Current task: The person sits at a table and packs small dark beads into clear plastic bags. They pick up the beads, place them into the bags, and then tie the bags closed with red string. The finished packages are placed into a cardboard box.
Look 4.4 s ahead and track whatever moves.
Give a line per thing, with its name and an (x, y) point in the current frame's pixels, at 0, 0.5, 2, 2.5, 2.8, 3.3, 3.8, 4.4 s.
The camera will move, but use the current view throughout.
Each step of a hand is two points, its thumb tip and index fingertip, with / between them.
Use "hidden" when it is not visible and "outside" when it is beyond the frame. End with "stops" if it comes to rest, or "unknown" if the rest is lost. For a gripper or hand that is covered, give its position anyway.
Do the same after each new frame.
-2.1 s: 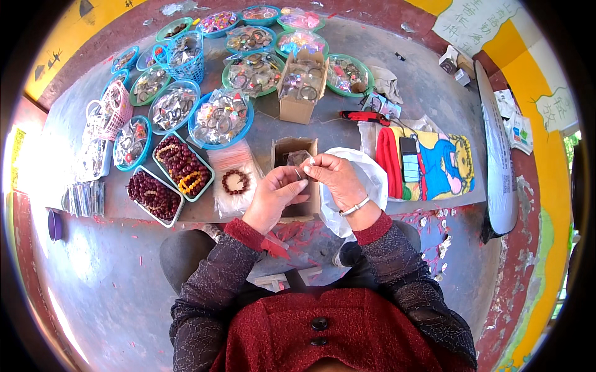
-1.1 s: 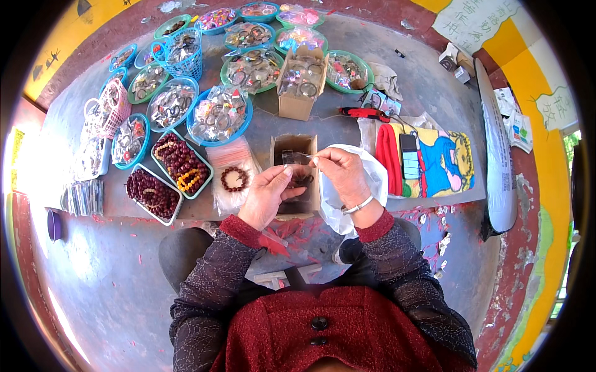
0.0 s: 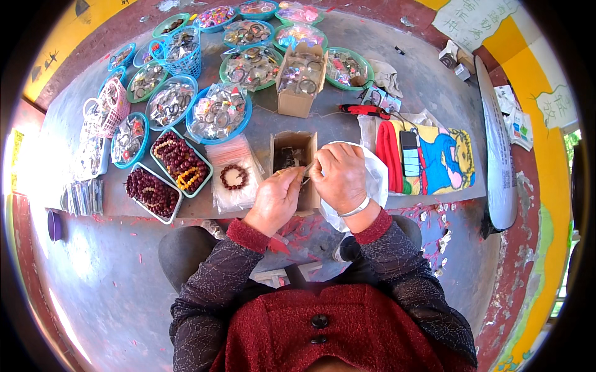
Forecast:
left hand: (299, 177)/(301, 170) (281, 165)/(296, 162) (285, 167)/(295, 161) (282, 166)/(294, 163) (281, 171)/(294, 161) (284, 168)/(291, 164) (288, 175)/(294, 172) (279, 176)/(286, 177)
right hand: (322, 160)/(323, 160) (316, 160)/(312, 154) (311, 163)/(306, 158) (311, 164)/(304, 162) (313, 166)/(308, 167) (316, 165)/(306, 161) (309, 176)/(310, 172) (310, 177)/(312, 174)

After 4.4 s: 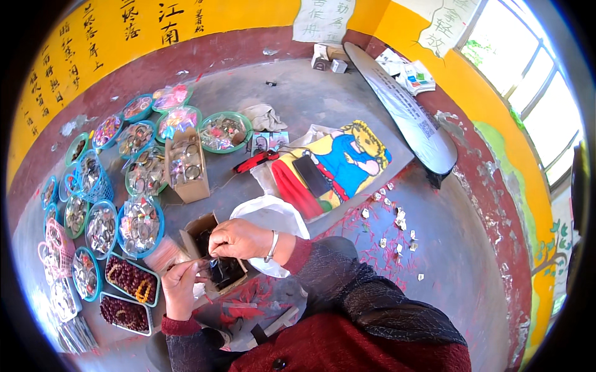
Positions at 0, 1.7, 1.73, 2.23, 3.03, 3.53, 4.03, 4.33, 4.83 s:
small clear plastic packet with dark contents: (207, 263) (189, 249) (188, 249) (189, 249) hidden hidden (272, 243) (272, 243) (289, 244)
white plastic bag: (275, 226) (275, 226) (275, 226) (275, 226) (275, 226) (273, 234) (275, 200) (263, 214) (279, 223)
left hand: (194, 266)/(200, 263) (195, 255)/(199, 244) (194, 254)/(198, 243) (194, 255)/(199, 245) (157, 258)/(164, 251) (174, 254)/(181, 251) (231, 268)/(238, 268) (260, 255)/(260, 248) (289, 246)/(283, 239)
right hand: (215, 256)/(216, 252) (214, 234)/(215, 234) (214, 234)/(215, 234) (215, 232)/(218, 236) (240, 198)/(240, 194) (301, 216)/(304, 213) (322, 191)/(321, 185) (319, 207)/(318, 198) (324, 216)/(320, 206)

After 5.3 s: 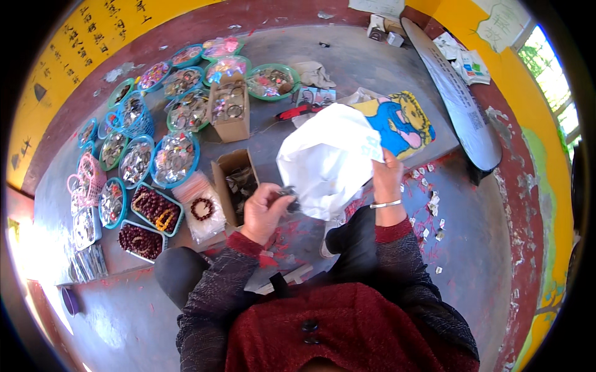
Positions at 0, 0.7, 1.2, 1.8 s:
white plastic bag: (328, 160) (314, 179) (319, 182) (376, 53)
left hand: (288, 198)/(283, 193) (205, 178)/(208, 179) (210, 186)/(212, 187) (199, 182)/(202, 184)
right hand: (369, 153)/(369, 145) (360, 164)/(358, 156) (349, 137)/(349, 138) (353, 114)/(351, 112)

